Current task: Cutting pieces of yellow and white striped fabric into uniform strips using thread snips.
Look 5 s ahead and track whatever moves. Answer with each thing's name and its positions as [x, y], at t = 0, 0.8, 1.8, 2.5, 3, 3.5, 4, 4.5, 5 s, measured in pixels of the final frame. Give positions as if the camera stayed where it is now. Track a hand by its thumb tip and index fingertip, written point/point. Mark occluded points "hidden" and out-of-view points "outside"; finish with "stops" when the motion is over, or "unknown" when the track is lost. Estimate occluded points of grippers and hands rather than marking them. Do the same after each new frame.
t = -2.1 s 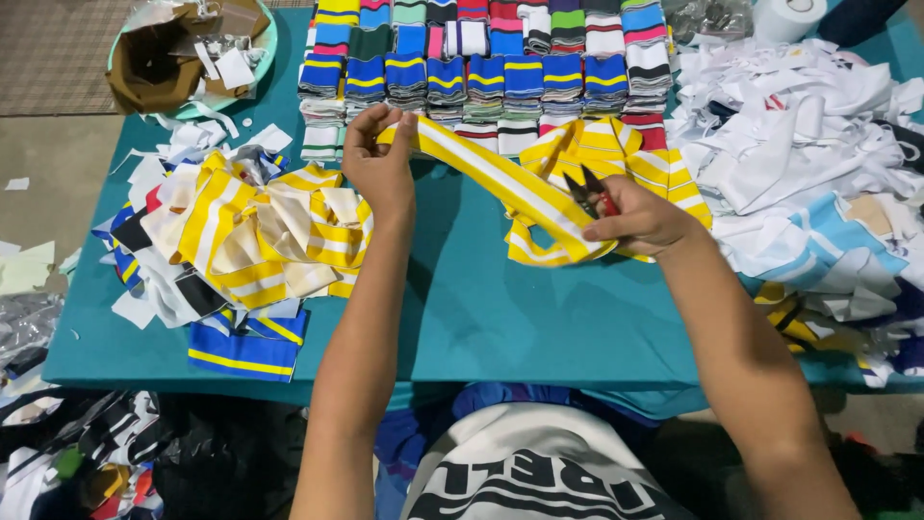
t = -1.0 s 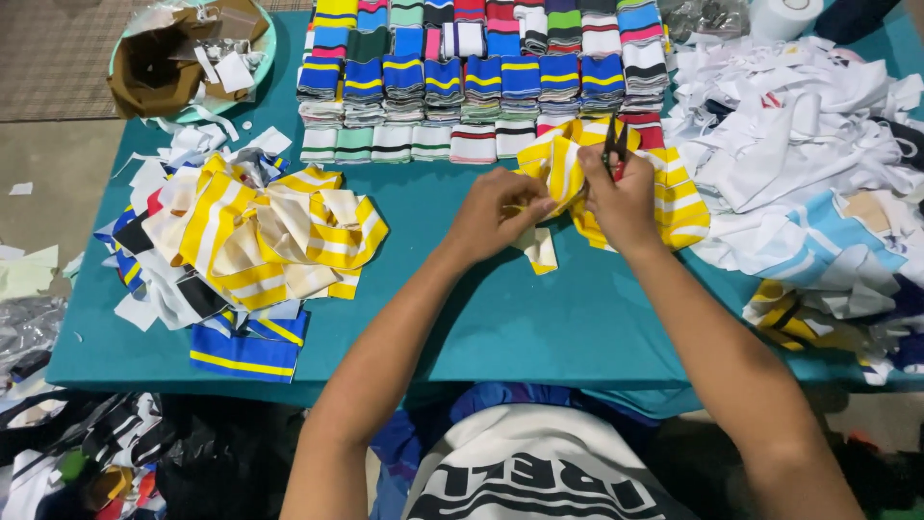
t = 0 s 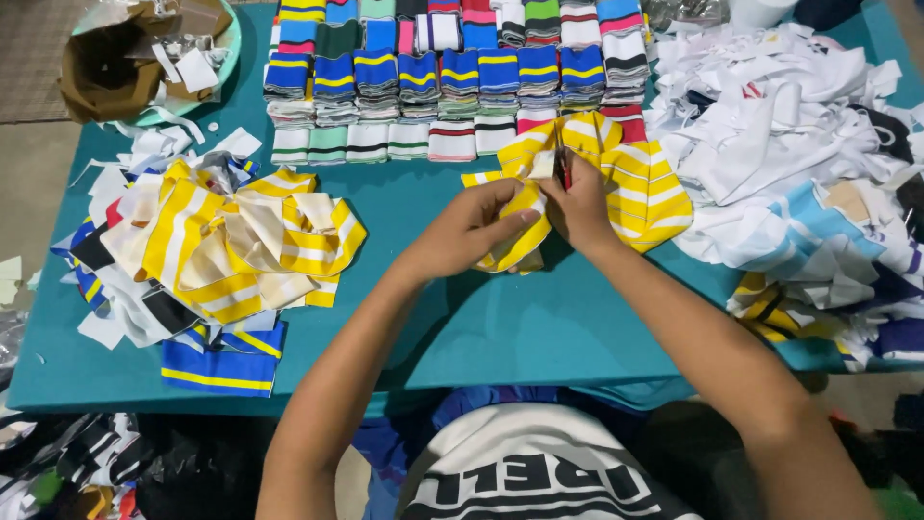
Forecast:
red and black thread snips: [563, 165] [604, 172] [543, 204] [534, 201] [564, 182] [567, 179] [560, 180] [574, 163] [574, 165]
narrow yellow and white fabric strip: [520, 228] [568, 143] [463, 147] [253, 166] [280, 199] [300, 224] stops
wide yellow and white striped fabric piece: [606, 173] [606, 173] [606, 173] [606, 173] [606, 173] [592, 181] [573, 196] [547, 203] [516, 203]
left hand: [536, 211]/[538, 223] [565, 121]/[589, 38] [430, 85]/[436, 29] [206, 109]/[178, 71] [370, 193]/[341, 157] [521, 210]/[513, 210] [487, 189]/[503, 171] [527, 186]/[517, 213] [500, 161]/[470, 213]
right hand: [537, 170]/[547, 180] [593, 162]/[573, 152] [511, 230]/[522, 223] [505, 226]/[497, 223] [528, 185]/[531, 176] [544, 187]/[546, 183] [558, 197]/[549, 201] [544, 176]/[533, 162] [546, 180]/[551, 170]

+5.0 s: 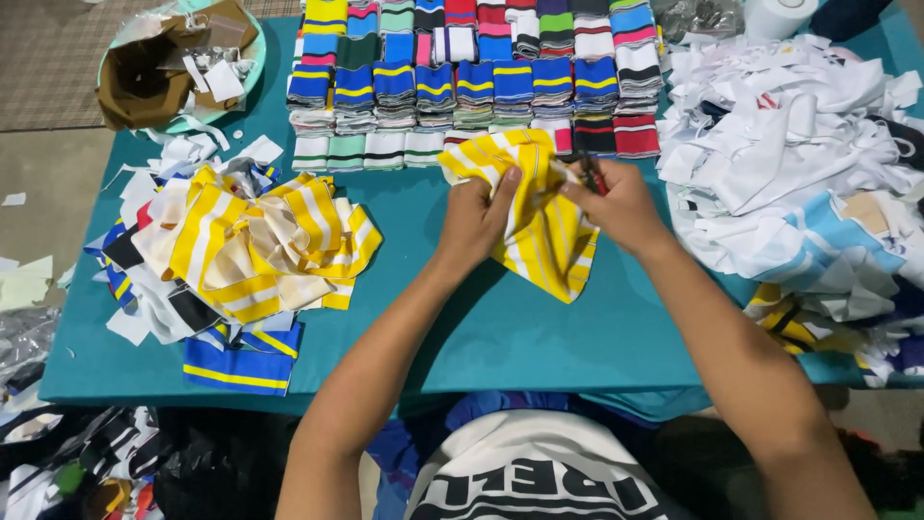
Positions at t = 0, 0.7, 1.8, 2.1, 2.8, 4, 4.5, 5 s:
red and black thread snips: [589, 173] [578, 206] [567, 200] [576, 197] [572, 187] [644, 150] [659, 151] [688, 146]
wide yellow and white striped fabric piece: [531, 207] [517, 185] [513, 173] [521, 178] [514, 160] [532, 171] [533, 172] [525, 171]
left hand: [516, 169]/[485, 219] [545, 193]/[528, 155] [530, 180]/[505, 165] [536, 194]/[525, 203] [512, 166]/[503, 180] [487, 150]/[502, 159] [499, 183]/[498, 193] [498, 185]/[492, 196]
right hand: [561, 188]/[567, 178] [533, 231]/[539, 167] [559, 199]/[555, 193] [564, 206]/[559, 199] [557, 197]/[551, 180] [623, 171]/[613, 147] [627, 165]/[633, 150] [657, 143]/[662, 131]

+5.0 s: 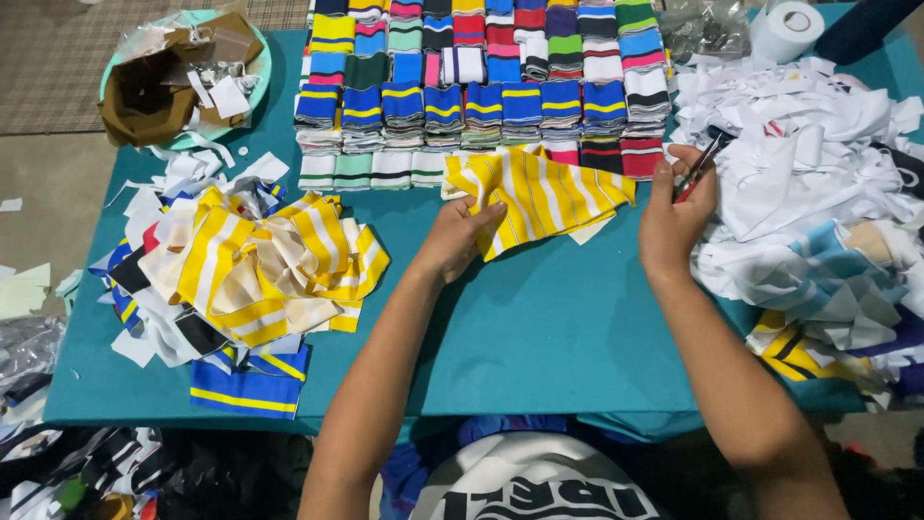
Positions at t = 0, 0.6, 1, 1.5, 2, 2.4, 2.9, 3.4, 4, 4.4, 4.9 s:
red and black thread snips: [697, 169] [602, 191] [631, 182] [636, 184] [648, 180] [602, 184] [594, 183] [557, 227] stops
left hand: [504, 205]/[498, 214] [486, 186]/[484, 203] [475, 185]/[486, 210] [467, 180]/[428, 154] [510, 198]/[514, 173] [519, 204]/[527, 191] [521, 199]/[518, 164] [524, 203]/[512, 160] [533, 218]/[526, 166] stops
right hand: [667, 165]/[671, 153] [596, 189]/[591, 180] [615, 176]/[603, 169] [603, 176]/[604, 172] [621, 174]/[619, 160] [586, 185]/[583, 179] [582, 186]/[588, 161] [564, 199]/[539, 236] [555, 213]/[541, 235] [557, 218]/[538, 221] [555, 218]/[539, 226]

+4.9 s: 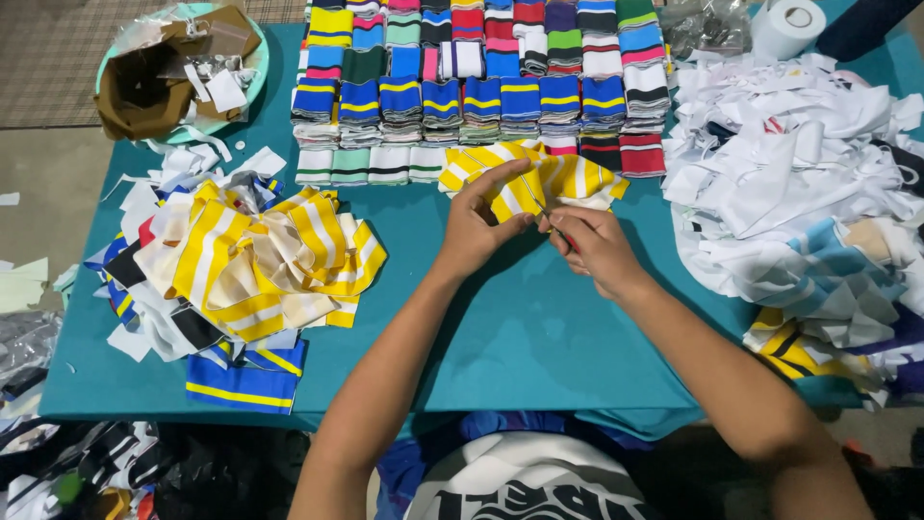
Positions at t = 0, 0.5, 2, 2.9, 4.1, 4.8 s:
left hand: [531, 214]/[524, 157] [537, 221]/[531, 158] [544, 231]/[531, 150] [542, 228]/[526, 147] [537, 209]/[518, 148] [542, 216]/[522, 147]
right hand: [554, 213]/[538, 222] [553, 215]/[540, 232] [554, 212]/[554, 242] stops

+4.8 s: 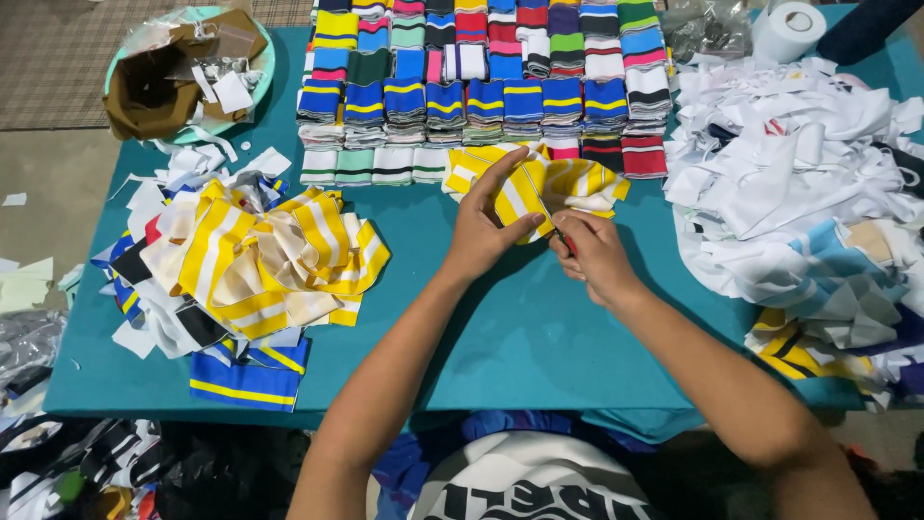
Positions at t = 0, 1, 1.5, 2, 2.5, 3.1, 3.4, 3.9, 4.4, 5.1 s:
red and black thread snips: [563, 237] [565, 236] [569, 236] [569, 236] [571, 237] [572, 234] [573, 234] [564, 221] [580, 202] [580, 185]
left hand: [544, 217]/[525, 149] [556, 233]/[540, 152] [560, 241]/[546, 158] [559, 241]/[544, 154] [563, 249]/[551, 157] [565, 256]/[557, 157] [566, 264]/[564, 161] [553, 231]/[542, 157] [555, 242]/[549, 148] [515, 187]/[538, 145]
right hand: [555, 211]/[556, 242] [559, 214]/[552, 231] [562, 208]/[559, 235] [564, 208]/[561, 242] [564, 208]/[564, 242] [566, 209]/[560, 234] [566, 207]/[563, 238] [564, 206]/[555, 224] [550, 212]/[552, 206] [545, 200]/[550, 181]

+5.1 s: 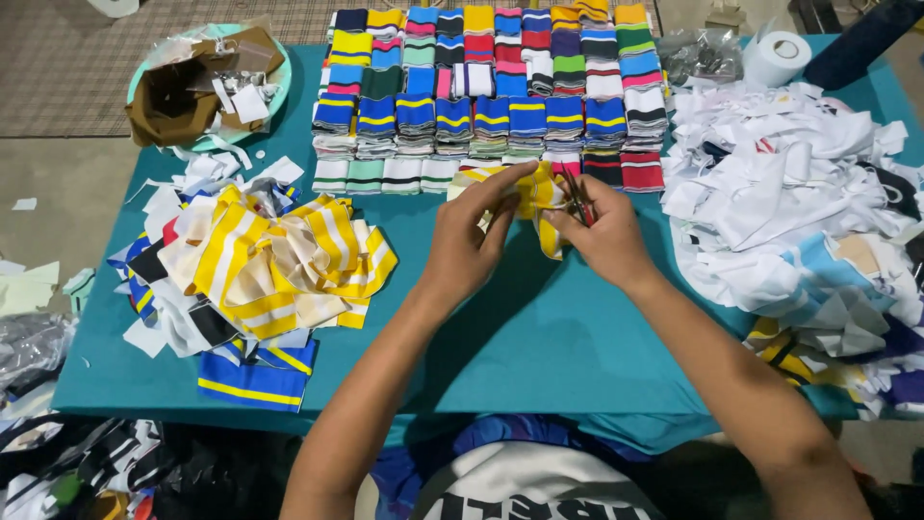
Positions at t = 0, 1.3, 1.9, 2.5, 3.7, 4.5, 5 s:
red and black thread snips: [579, 199] [625, 195] [588, 197] [539, 226] [554, 232] [552, 231] [558, 237]
wide yellow and white striped fabric piece: [534, 199] [546, 223] [527, 214] [542, 209] stops
left hand: [518, 199]/[541, 159] [504, 202]/[509, 174] [513, 229]/[509, 179] [520, 209]/[501, 153] [540, 237]/[527, 162] [540, 240]/[523, 161] [545, 248]/[530, 165]
right hand: [546, 213]/[550, 195] [614, 223]/[622, 184] [579, 205]/[586, 185] [548, 214]/[543, 250] [552, 209]/[549, 255] [554, 212]/[551, 252] [555, 211]/[544, 235]

